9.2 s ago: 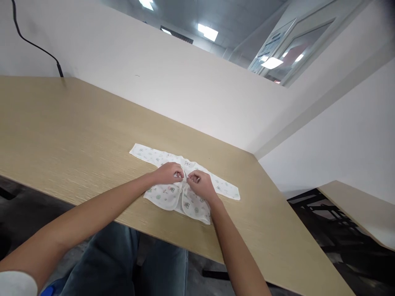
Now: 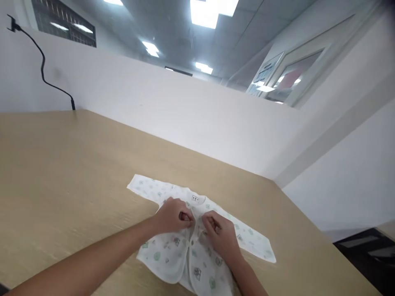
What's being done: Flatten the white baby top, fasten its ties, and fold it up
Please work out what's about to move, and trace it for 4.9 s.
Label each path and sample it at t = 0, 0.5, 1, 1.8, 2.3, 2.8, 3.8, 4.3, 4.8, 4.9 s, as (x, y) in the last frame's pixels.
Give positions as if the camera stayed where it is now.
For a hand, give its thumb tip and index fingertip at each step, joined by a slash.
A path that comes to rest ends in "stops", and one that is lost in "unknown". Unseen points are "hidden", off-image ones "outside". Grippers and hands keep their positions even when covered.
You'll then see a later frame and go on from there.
right hand: (203, 216)/(204, 225) (197, 230)/(204, 235) (204, 281)/(207, 283) (197, 224)/(194, 225) stops

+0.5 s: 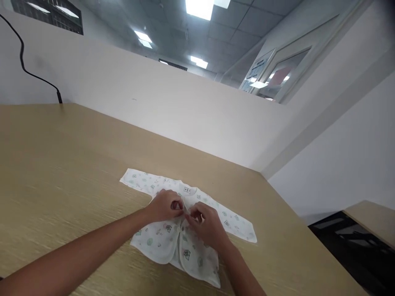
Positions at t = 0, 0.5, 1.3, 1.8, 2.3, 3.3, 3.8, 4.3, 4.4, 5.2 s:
right hand: (188, 218)/(195, 223) (193, 262)/(195, 263) (189, 213)/(186, 215) (188, 213)/(186, 215) (188, 214)/(186, 215) (188, 215)/(186, 216) (188, 216)/(188, 216) (188, 216)/(187, 217) (188, 216)/(187, 217) (186, 208)/(186, 212)

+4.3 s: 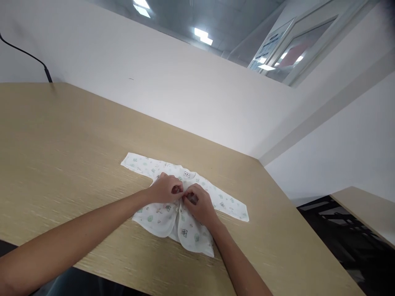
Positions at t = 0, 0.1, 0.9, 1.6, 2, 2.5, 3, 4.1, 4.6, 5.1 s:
white patterned baby top: (180, 207) (181, 205) (180, 204) (181, 201) stops
left hand: (182, 193)/(178, 194) (181, 192)/(178, 194) (180, 190)/(176, 192) (180, 210)/(179, 201) (180, 207)/(181, 205) (180, 207)/(179, 205) (179, 206)/(179, 206) (181, 206)/(177, 206) (180, 205)/(178, 205) (176, 206)/(175, 205)
right hand: (187, 196)/(186, 197) (187, 196)/(186, 197) (185, 190)/(185, 193) (181, 213)/(186, 212) (190, 211)/(186, 209) (188, 207)/(185, 208) (185, 207)/(182, 208) stops

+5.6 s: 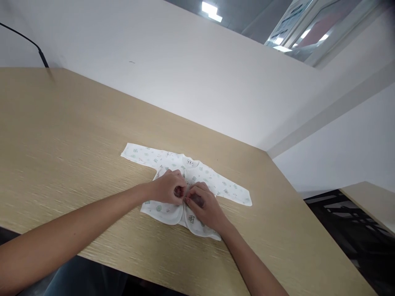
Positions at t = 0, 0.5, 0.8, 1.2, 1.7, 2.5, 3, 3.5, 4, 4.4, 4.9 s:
white patterned baby top: (185, 192) (185, 191) (185, 192) (185, 193) (185, 192) (185, 190) (185, 190) (183, 190) (188, 173) (202, 151) (179, 192)
left hand: (181, 199)/(179, 197) (181, 197)/(179, 195) (185, 194)/(177, 195) (191, 188)/(178, 196) (190, 190)/(179, 197) (166, 160)/(166, 162) (167, 161)/(166, 163) (147, 149)/(148, 147) (146, 123)/(147, 127) (125, 122)/(126, 125) (104, 164)/(111, 155)
right hand: (188, 198)/(188, 199) (188, 194)/(188, 195) (194, 189)/(192, 195) (196, 189)/(191, 197) (195, 189)/(192, 200) (228, 179)/(227, 180) (232, 177)/(238, 189) (237, 182)/(235, 180) (259, 175)/(254, 174) (285, 191)/(278, 190) (249, 222)/(246, 214)

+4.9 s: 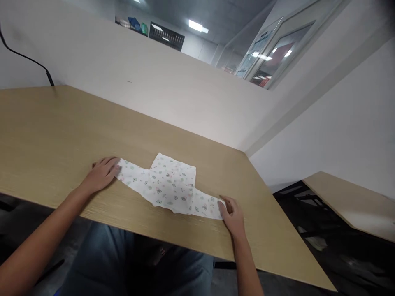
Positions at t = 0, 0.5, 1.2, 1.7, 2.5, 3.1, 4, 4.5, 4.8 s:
white patterned baby top: (172, 185) (172, 185) (171, 185) (173, 189) (175, 184) (177, 184) (173, 188) (177, 179) (176, 180)
left hand: (116, 167)/(119, 160) (124, 167)/(126, 157) (153, 152)/(156, 156) (160, 162)/(157, 161) (164, 161)/(162, 155) (160, 157)/(165, 161) (162, 173)/(161, 172) (165, 185)/(160, 181) (169, 178)/(159, 177)
right hand: (222, 203)/(221, 199) (223, 204)/(224, 204) (208, 198)/(210, 194) (197, 174)/(198, 176) (199, 173)/(200, 169) (206, 174)/(207, 173) (189, 183)/(189, 184) (189, 192)/(190, 193) (188, 188)/(191, 194)

